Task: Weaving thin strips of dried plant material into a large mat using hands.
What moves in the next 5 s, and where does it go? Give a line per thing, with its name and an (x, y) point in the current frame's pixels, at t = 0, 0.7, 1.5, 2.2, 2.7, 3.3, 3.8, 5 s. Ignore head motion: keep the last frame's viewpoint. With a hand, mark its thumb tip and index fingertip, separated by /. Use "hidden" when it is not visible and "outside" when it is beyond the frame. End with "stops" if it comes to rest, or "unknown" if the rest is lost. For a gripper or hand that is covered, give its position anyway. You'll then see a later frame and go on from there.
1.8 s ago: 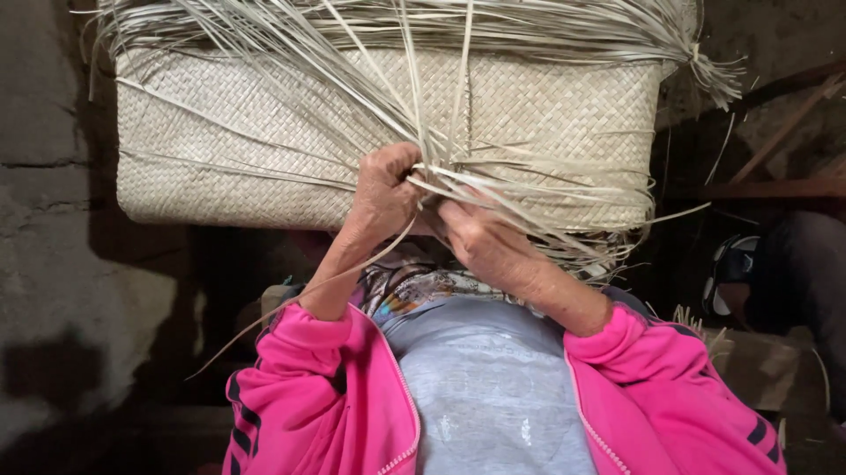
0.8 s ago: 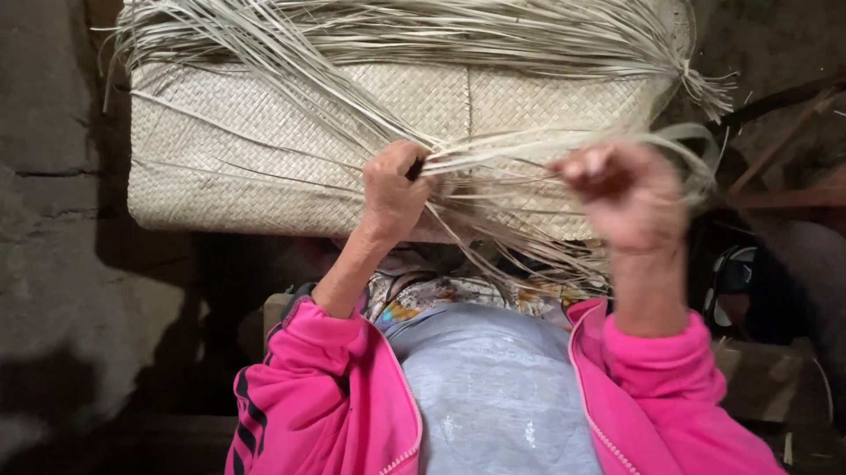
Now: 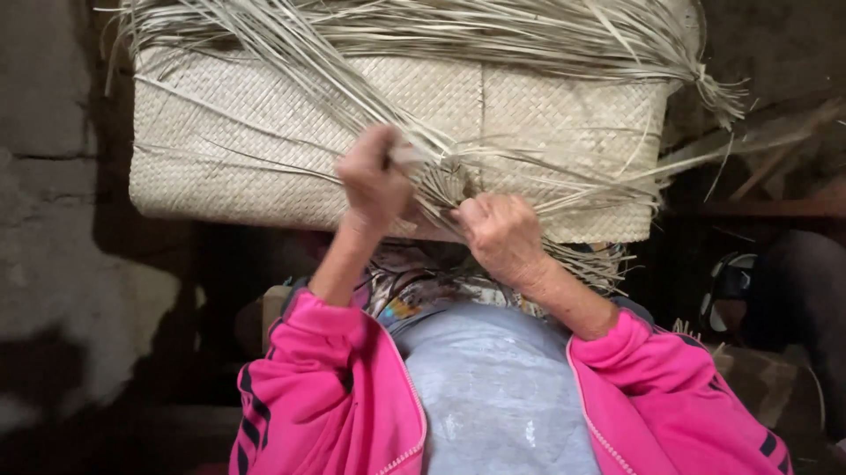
single dried straw strip: hidden hidden hidden hidden hidden (537, 150) (396, 173) (441, 203)
left hand: (395, 134)/(402, 140) (359, 165)/(324, 165) (442, 178)/(408, 195) (402, 172)/(413, 190) (400, 173)/(411, 192) (500, 207)/(500, 183) (103, 237)/(98, 197) (411, 195)/(375, 183)
right hand: (453, 212)/(474, 219) (446, 209)/(463, 217) (547, 55)/(546, 52) (483, 65)/(496, 73) (487, 63)/(492, 71) (536, 149)/(537, 147) (631, 126)/(626, 128) (494, 173)/(500, 166)

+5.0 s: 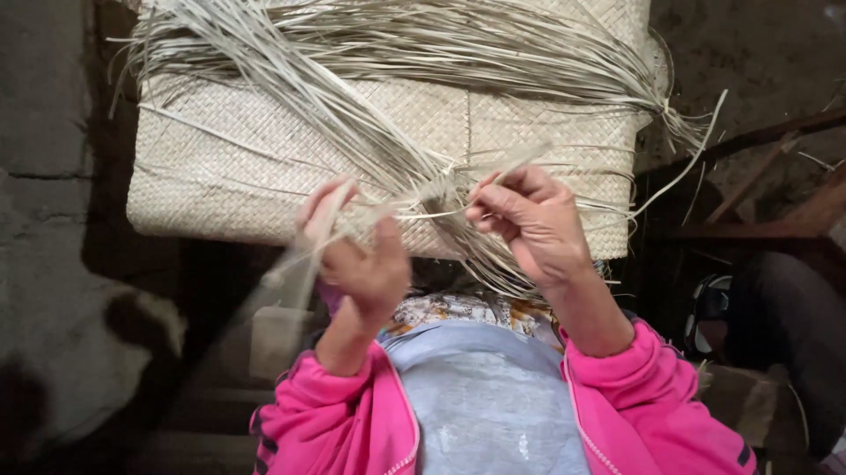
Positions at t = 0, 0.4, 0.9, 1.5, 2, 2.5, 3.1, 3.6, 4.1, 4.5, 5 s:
single dried straw strip: (430, 215) (451, 196) (449, 173) (444, 165) (453, 187) (455, 197) (447, 205) (440, 220) (433, 178) (442, 215) (437, 209)
left hand: (402, 205)/(369, 195) (408, 193)/(412, 196) (303, 173)/(282, 159) (297, 177)/(295, 188) (423, 200)/(419, 206) (451, 201)/(451, 199) (436, 204)/(441, 207) (410, 203)/(412, 201) (325, 191)/(336, 191) (437, 222)/(440, 216) (264, 179)/(259, 173)
right hand: (479, 189)/(485, 182) (494, 165)/(505, 167) (514, 156)/(522, 153) (530, 157)/(534, 155) (473, 185)/(479, 181) (463, 195)/(470, 189) (453, 209)/(450, 209) (475, 240)/(470, 251) (767, 197)/(751, 185) (444, 223)/(443, 225) (536, 228)/(534, 232)

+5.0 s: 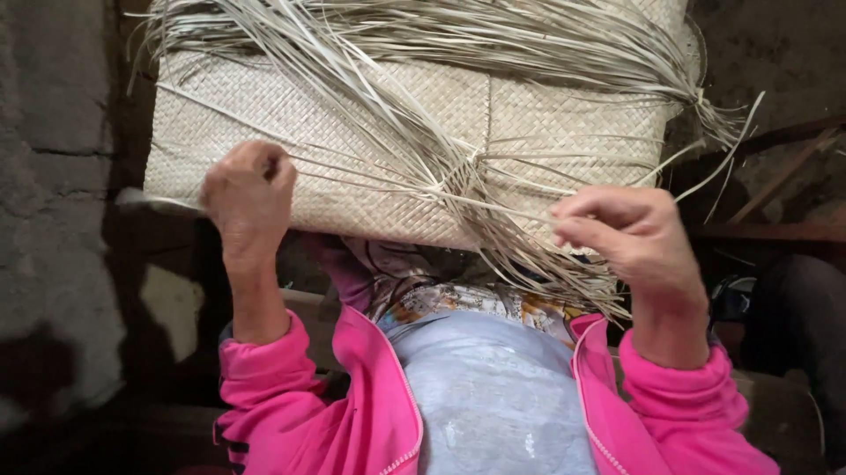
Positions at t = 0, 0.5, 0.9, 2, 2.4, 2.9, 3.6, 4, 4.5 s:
single dried straw strip: (456, 198) (477, 187) (465, 187) hidden hidden hidden hidden hidden hidden
left hand: (282, 162)/(276, 155) (442, 199)/(439, 205) (430, 176)/(428, 180) (438, 183)/(431, 191) (441, 182)/(436, 189) (430, 181)/(429, 185) (427, 185)/(420, 184) (430, 184)/(425, 183) (448, 179)/(446, 189)
right hand: (559, 222)/(556, 227) (556, 169)/(544, 172) (495, 212)/(493, 189) (570, 193)/(555, 168) (486, 170)/(490, 148) (676, 112)/(674, 112) (836, 82)/outside outside unknown

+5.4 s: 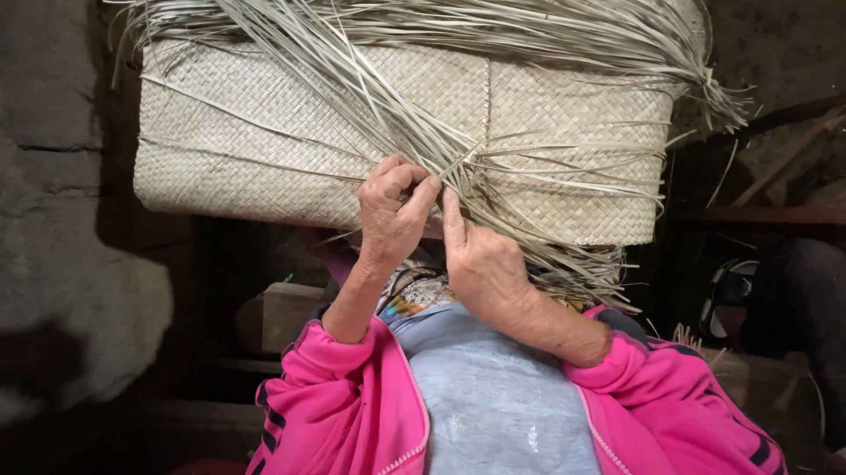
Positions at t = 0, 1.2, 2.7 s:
partly woven bunch of straw strips: (456, 172) (438, 171) (442, 174)
right hand: (461, 236)/(454, 190) (426, 180)/(440, 180) (417, 195)/(425, 175)

